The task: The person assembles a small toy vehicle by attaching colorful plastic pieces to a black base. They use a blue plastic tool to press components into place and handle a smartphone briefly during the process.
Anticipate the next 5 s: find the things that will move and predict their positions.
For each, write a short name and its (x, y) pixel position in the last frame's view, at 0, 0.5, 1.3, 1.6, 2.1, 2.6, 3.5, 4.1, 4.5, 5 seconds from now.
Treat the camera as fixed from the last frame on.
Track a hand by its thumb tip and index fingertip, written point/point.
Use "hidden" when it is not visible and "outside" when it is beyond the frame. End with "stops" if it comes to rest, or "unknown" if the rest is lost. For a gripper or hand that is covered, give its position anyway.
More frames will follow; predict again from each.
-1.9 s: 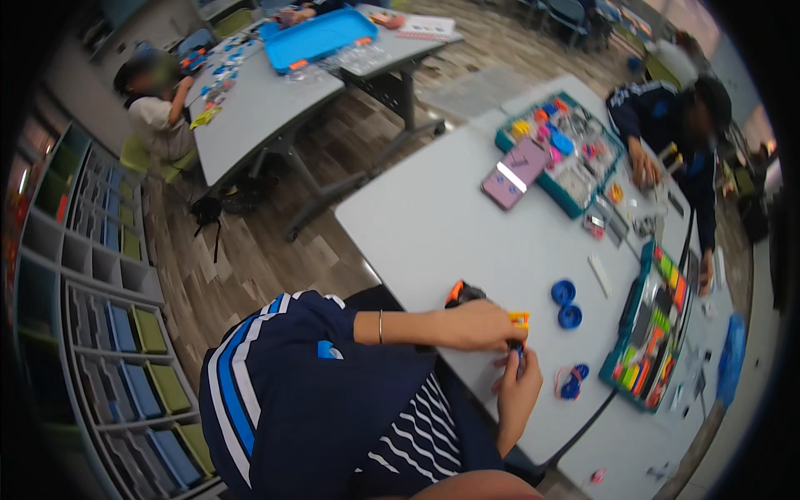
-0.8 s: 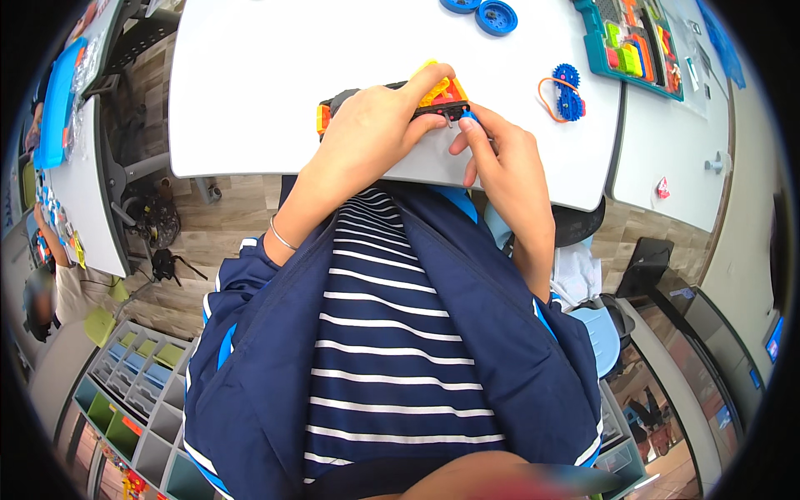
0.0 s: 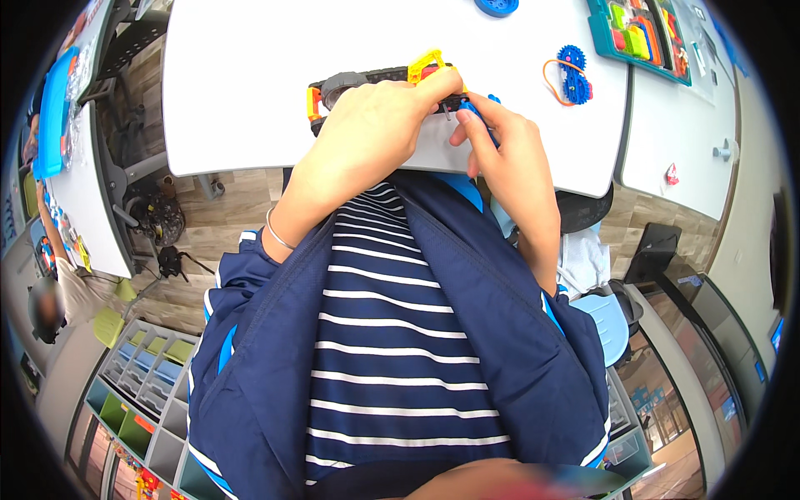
black toy vehicle frame with yellow and orange pieces: (388, 92) (388, 93) (418, 119) (421, 97) (446, 98) (425, 90) (417, 89) (420, 70) (410, 75) (428, 81)
blue plastic pliers tool: (481, 122) (487, 125) (503, 114) (503, 110) (507, 119) (508, 117) (504, 135) (501, 147) (484, 134) (477, 133)
left hand: (422, 107)/(441, 92) (423, 113)/(461, 93) (450, 139)/(446, 83) (457, 122)/(468, 78) (440, 111)/(479, 74) (449, 117)/(448, 81) (463, 124)/(459, 83) (349, 51)/(359, 24) (346, 67)/(361, 43) (428, 76)/(421, 54)
right hand: (463, 115)/(454, 98) (468, 114)/(460, 105) (457, 134)/(458, 99) (453, 123)/(462, 91) (453, 116)/(463, 84) (457, 114)/(475, 92) (445, 116)/(453, 82) (465, 87)/(465, 83) (453, 61)/(450, 72) (441, 61)/(441, 70)

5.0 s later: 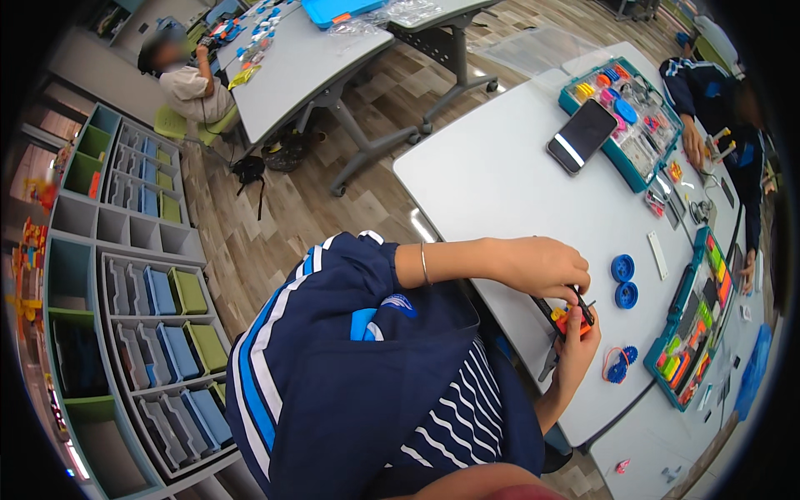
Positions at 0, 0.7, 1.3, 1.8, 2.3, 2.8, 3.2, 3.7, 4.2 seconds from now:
black toy vehicle frame with yellow and orange pieces: (562, 306) (565, 308) (563, 308) (562, 294) (547, 278) (538, 290) (540, 299) (551, 292) (551, 294)
blue plastic pliers tool: (552, 354) (556, 358) (554, 357) (576, 356) (552, 343) (535, 357) (540, 359) (546, 358) (541, 364)
left hand: (571, 306)/(576, 291) (574, 317)/(565, 301) (571, 318)/(574, 307) (566, 320)/(589, 299) (555, 305)/(543, 290) (540, 323)/(543, 311) (542, 333)/(549, 321) (549, 324)/(553, 309) (543, 328)/(550, 316)
right hand: (577, 303)/(569, 306) (566, 318)/(569, 310) (565, 316)/(571, 313) (581, 341)/(605, 324) (561, 331)/(572, 313) (540, 335)/(552, 317) (543, 342)/(554, 330) (557, 340)/(574, 326) (546, 348)/(563, 337)

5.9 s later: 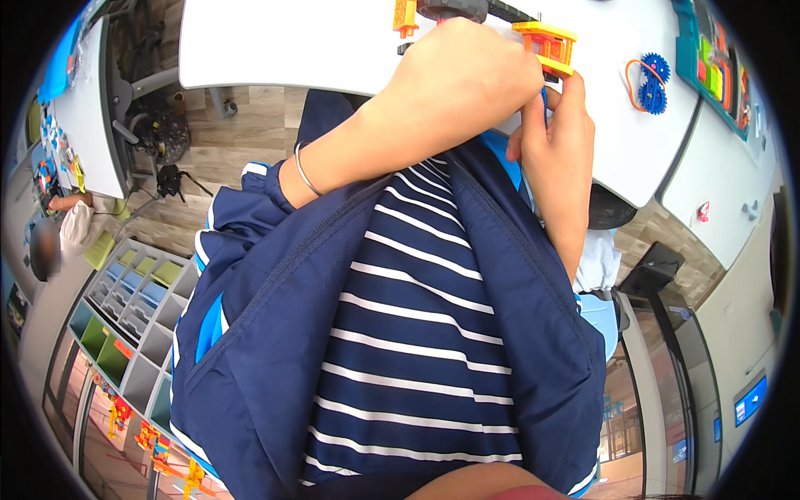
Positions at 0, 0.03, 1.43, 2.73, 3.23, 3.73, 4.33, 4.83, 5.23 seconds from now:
blue plastic pliers tool: (540, 125) (540, 126) (549, 112) (593, 123) (527, 126) (519, 127) (538, 112) stops
left hand: (508, 82)/(495, 68) (513, 85)/(493, 69) (512, 70)/(485, 43) (508, 60)/(488, 40) (502, 60)/(481, 36) (493, 66)/(471, 36) (489, 72)/(465, 45) (497, 73)/(474, 49) (501, 71)/(481, 41)
right hand: (526, 90)/(539, 81) (526, 90)/(539, 80) (532, 95)/(545, 62) (573, 107)/(587, 53) (515, 104)/(512, 60) (507, 102)/(502, 79) (525, 89)/(508, 78) (526, 89)/(511, 79) (532, 90)/(534, 62)

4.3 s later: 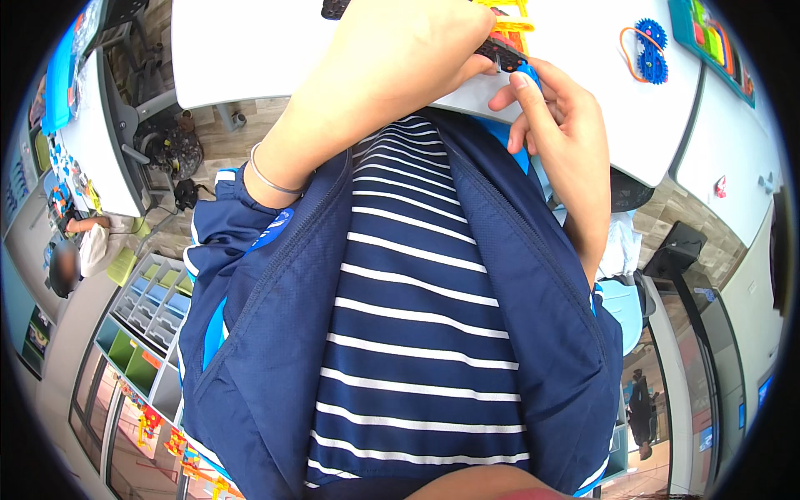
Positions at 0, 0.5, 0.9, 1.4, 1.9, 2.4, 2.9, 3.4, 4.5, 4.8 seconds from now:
black toy vehicle frame with yellow and orange pieces: (456, 21) (455, 23) (463, 24) (487, 27) (480, 35) (478, 35) (472, 37) (459, 26) (471, 21) (454, 19)
blue plastic pliers tool: (532, 100) (534, 101) (538, 100) (541, 98) (540, 105) (542, 104) (546, 115) (535, 107) (515, 129) (525, 137)
left hand: (476, 64)/(446, 40) (484, 64)/(457, 42) (488, 61)/(462, 33) (503, 51)/(482, 13) (518, 65)/(522, 36) (515, 63)/(521, 34) (518, 67)/(526, 30) (515, 65)/(537, 29) (502, 42)/(494, 5) (484, 35)/(460, 18)
right hand: (514, 77)/(498, 68) (517, 77)/(502, 69) (521, 78)/(523, 48) (518, 72)/(530, 28) (519, 74)/(535, 37) (513, 77)/(535, 32) (535, 81)/(535, 25) (514, 72)/(526, 32) (517, 75)/(477, 60) (484, 114)/(459, 112)

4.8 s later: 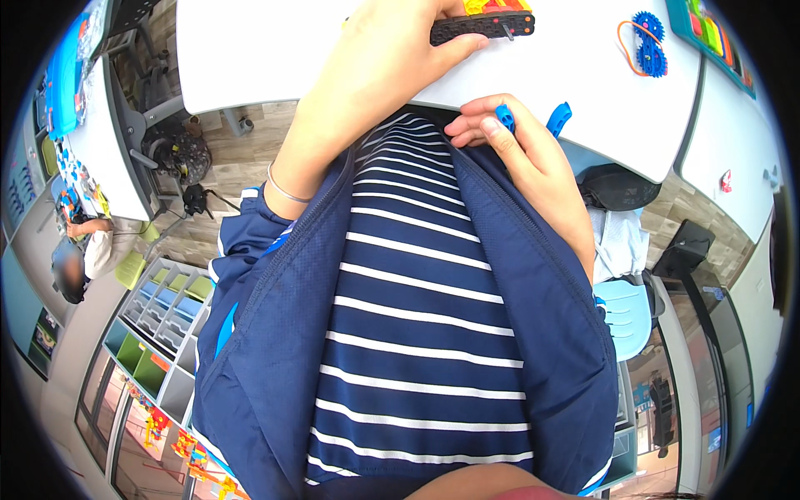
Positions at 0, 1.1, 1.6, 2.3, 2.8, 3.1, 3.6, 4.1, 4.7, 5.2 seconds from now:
black toy vehicle frame with yellow and orange pieces: (452, 20) (458, 23) (460, 21) (452, 18) (465, 17) (459, 21) (480, 30) (503, 38) (492, 39) (492, 41)
blue plastic pliers tool: (528, 135) (528, 121) (516, 132) (512, 141) (516, 140) (513, 147) (518, 150) (526, 154) (524, 151) (532, 146)
left hand: (482, 34)/(458, 18) (498, 48)/(489, 24) (500, 59)/(480, 42) (488, 70)/(475, 53) (501, 70)/(484, 55) (500, 89)/(485, 67) (512, 104)/(500, 72) (526, 99)/(516, 79) (517, 98)/(507, 81) (520, 101)/(507, 82)
right hand: (485, 113)/(461, 112) (543, 69)/(499, 46) (546, 66)/(500, 45) (539, 71)/(537, 8) (580, 59)/(533, 7) (571, 62)/(528, 16) (578, 77)/(560, 36) (579, 79)/(585, 56) (562, 87)/(582, 58) (567, 85)/(581, 54)

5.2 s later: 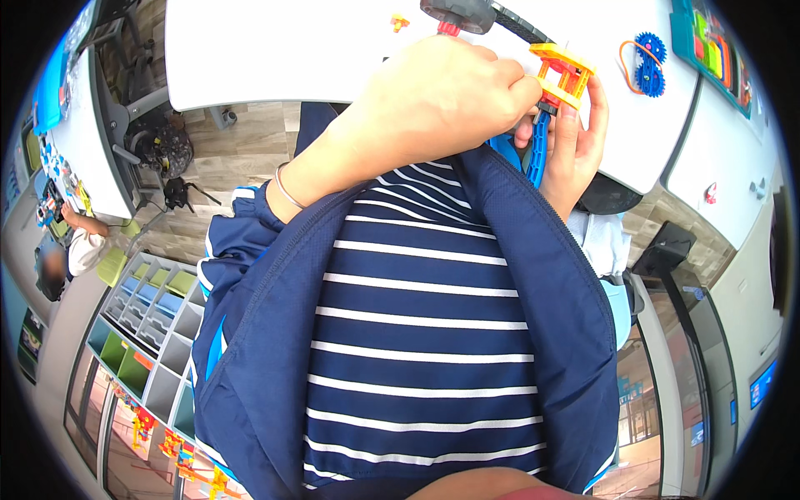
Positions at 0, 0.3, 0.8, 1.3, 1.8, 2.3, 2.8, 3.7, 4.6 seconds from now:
black toy vehicle frame with yellow and orange pieces: (494, 50) (486, 48) (493, 36) (518, 42) (517, 80) (503, 80) (490, 26) (499, 14) outside
blue plastic pliers tool: (525, 156) (521, 149) (528, 137) (618, 111) (632, 67) (632, 67) (632, 67) (632, 67) (658, 75)
left hand: (517, 113)/(507, 94) (514, 113)/(511, 88) (524, 84)/(523, 63) (546, 62)/(530, 54) (565, 59)/(535, 101) (544, 81)/(522, 66) (538, 5)/outside outside outside
right hand: (565, 100)/(580, 68) (558, 98)/(574, 67) (568, 102)/(546, 66) (641, 72)/(645, 39) (553, 88)/(562, 38) (546, 71)/(539, 40) (552, 5)/(543, 0) (627, 29)/(626, 25) (674, 64)/(654, 62)

